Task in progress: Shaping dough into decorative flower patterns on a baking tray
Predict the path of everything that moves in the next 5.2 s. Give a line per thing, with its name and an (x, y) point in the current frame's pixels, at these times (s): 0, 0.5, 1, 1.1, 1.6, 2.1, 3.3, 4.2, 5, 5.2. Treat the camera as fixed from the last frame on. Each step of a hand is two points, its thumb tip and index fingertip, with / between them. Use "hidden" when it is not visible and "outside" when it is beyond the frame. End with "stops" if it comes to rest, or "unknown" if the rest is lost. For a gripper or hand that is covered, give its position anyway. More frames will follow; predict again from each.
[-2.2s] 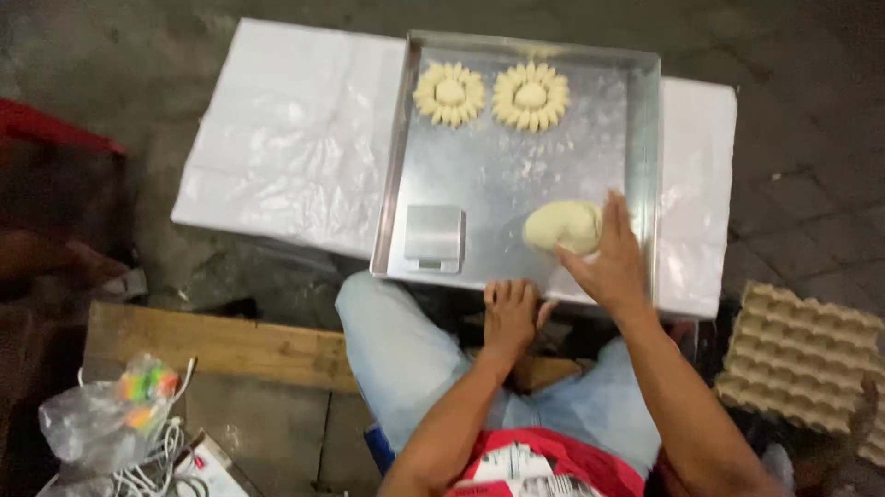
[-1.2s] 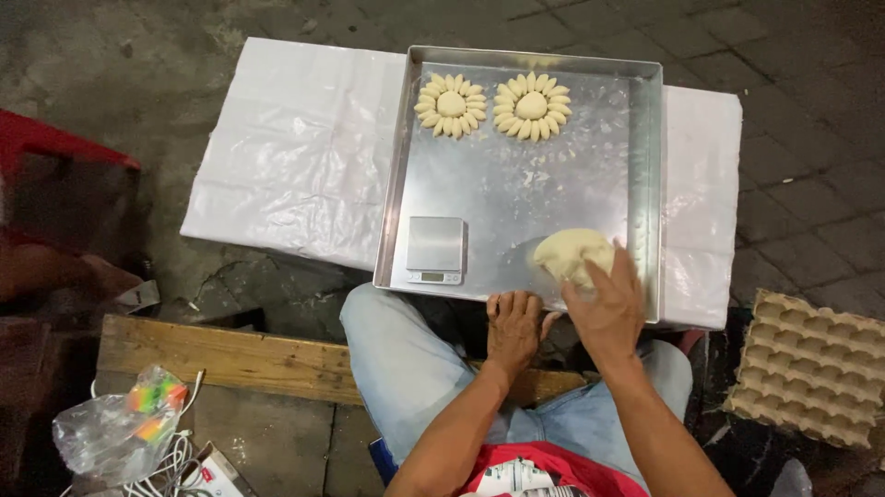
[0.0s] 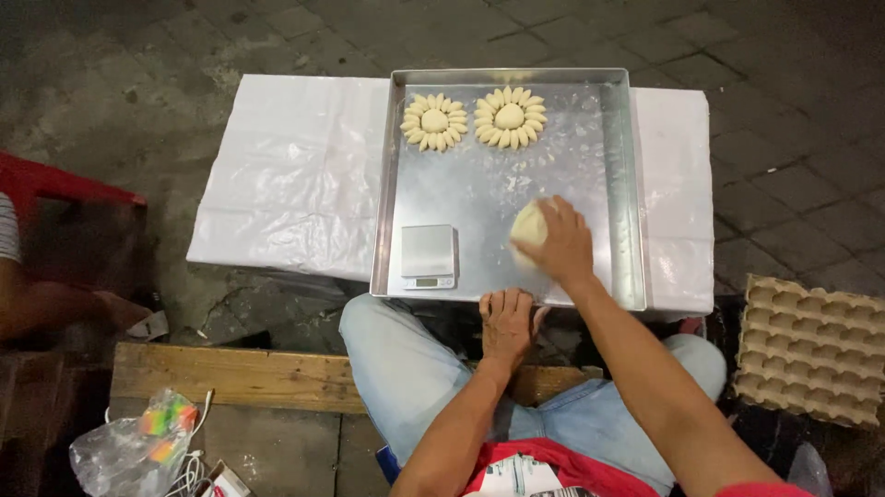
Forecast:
large ball of dough: (539, 232) (526, 239) (529, 227) (526, 219) (527, 239) (518, 222) (522, 225) (524, 235) stops
left hand: (544, 306)/(527, 309) (543, 313)/(530, 306) (578, 246)/(569, 202) (573, 217)/(552, 182) (555, 270)/(543, 226) (557, 217)/(544, 198) (528, 187)/(514, 198) (364, 330)/(371, 331) (407, 474)/(367, 446) (412, 469)/(374, 444)
right hand: (513, 244)/(537, 200) (527, 265)/(542, 238) (599, 269)/(612, 238) (601, 268)/(613, 240) (597, 265)/(609, 250) (600, 263)/(609, 251) (598, 266)/(609, 252) (593, 267)/(602, 254) (591, 269)/(598, 253) (589, 274)/(600, 253)

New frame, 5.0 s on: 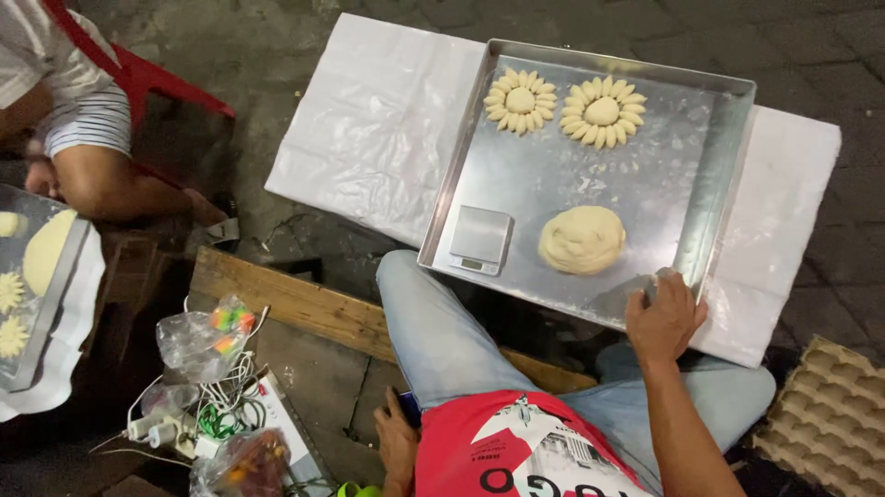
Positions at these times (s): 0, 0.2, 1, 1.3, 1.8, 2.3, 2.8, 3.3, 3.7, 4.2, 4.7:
small table covered in white plastic: (556, 179) (556, 179) (556, 179) (556, 179) (556, 179) (556, 179) (556, 179) (556, 179) (556, 179) (556, 179) (531, 169)
dark blue phone: (409, 409) (412, 409) (405, 417) (405, 417) (401, 405) (403, 409) (405, 408) (399, 396) (402, 433) hidden hidden
left hand: (416, 423)/(387, 389) (421, 420)/(393, 389) (380, 325)/(361, 308) (379, 253)/(369, 250) (414, 416)/(383, 415) (421, 419)/(390, 423) (416, 422)/(379, 394) (414, 402)/(382, 381) (402, 432)/(385, 418) (379, 337)/(372, 324) (381, 219)/(378, 220)
right hand: (642, 295)/(654, 280) (637, 298)/(657, 280) (587, 274)/(629, 238) (540, 251)/(557, 205) (544, 262)/(567, 205) (551, 261)/(576, 208) (550, 261)/(576, 209) (550, 263)/(578, 207) (548, 259)/(580, 205) (610, 247)/(671, 216) (773, 267)/(765, 301)

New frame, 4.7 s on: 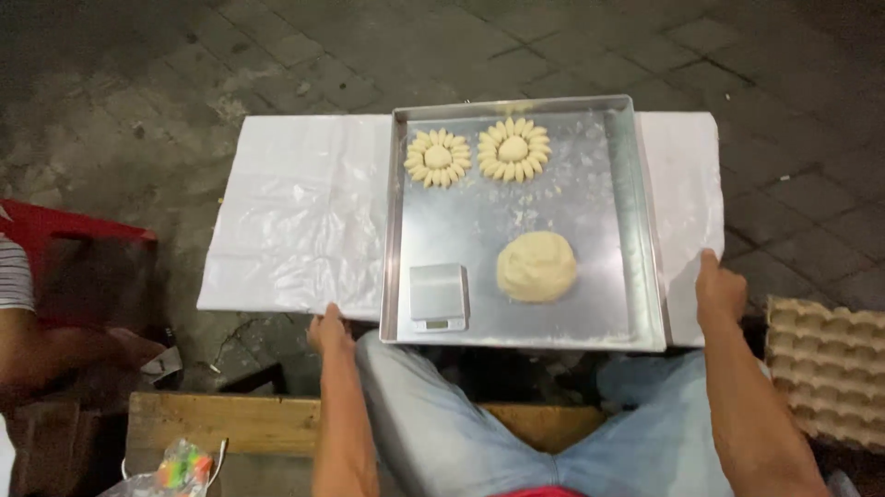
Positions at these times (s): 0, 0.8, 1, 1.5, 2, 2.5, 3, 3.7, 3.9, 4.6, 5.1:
small table covered in white plastic: (467, 221) (464, 223) (464, 223) (458, 235) (453, 264) stops
left hand: (334, 308)/(331, 310) (331, 307)/(330, 309) (333, 302)/(333, 303) (335, 306)/(338, 311) (334, 358)/(329, 346) (348, 390)/(346, 385) (348, 389)/(344, 399) stops
right hand: (710, 250)/(716, 283) (716, 251)/(716, 288) (718, 248)/(725, 286) (704, 268)/(712, 297) (744, 389)/(741, 398) (552, 381)/(548, 385) (562, 366)/(551, 372) (580, 367)/(570, 377) (585, 370)/(573, 383) (605, 376)/(593, 383) (614, 386)/(603, 390)

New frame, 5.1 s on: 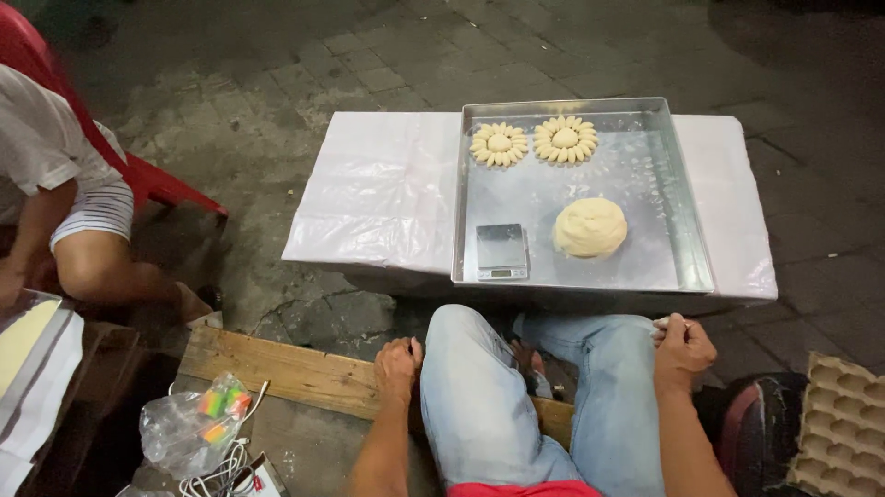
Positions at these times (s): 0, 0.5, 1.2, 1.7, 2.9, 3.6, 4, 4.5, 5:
small table covered in white plastic: (534, 197) (534, 197) (534, 197) (534, 197) (534, 197) (534, 197) (524, 181) stops
left hand: (414, 338)/(410, 346) (414, 337)/(409, 348) (416, 339)/(411, 350) (415, 349)/(411, 355) (726, 381)/(725, 366) (380, 282)/(396, 293) (386, 256)/(394, 264) (388, 250)/(387, 260) (394, 239)/(399, 256)
right hand: (672, 316)/(661, 321) (684, 319)/(672, 323) (717, 326)/(700, 328) outside outside (866, 255)/outside (800, 270)/(825, 284) (756, 256)/(765, 264) (758, 268)/(775, 281)

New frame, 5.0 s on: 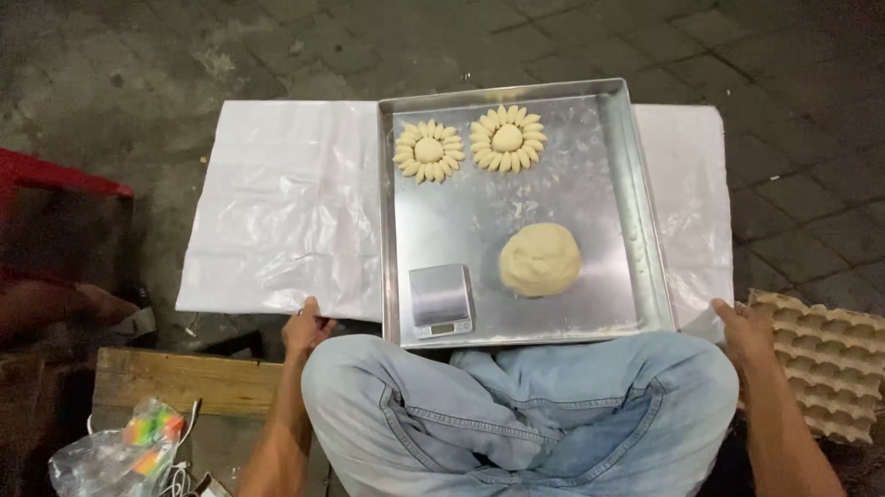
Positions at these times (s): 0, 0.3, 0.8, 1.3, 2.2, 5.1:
left hand: (313, 294)/(323, 310) (333, 293)/(324, 324) (380, 236)/(377, 244) (372, 258)/(374, 258) (371, 251)/(373, 247) unknown
right hand: (716, 298)/(732, 304) (716, 270)/(730, 271) (657, 267)/(660, 271) (735, 236)/(746, 253) (725, 239)/(746, 256) (657, 246)/(651, 249)

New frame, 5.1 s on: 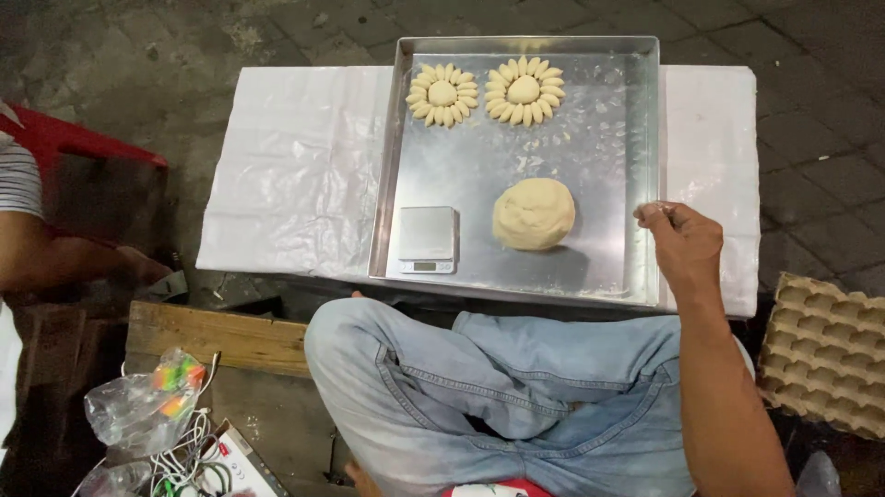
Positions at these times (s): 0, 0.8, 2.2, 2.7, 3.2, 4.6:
right hand: (647, 207)/(641, 211) (565, 230)/(576, 220) (511, 233)/(535, 176) (507, 235)/(534, 176) (509, 229)/(538, 171) (500, 202)/(510, 178)

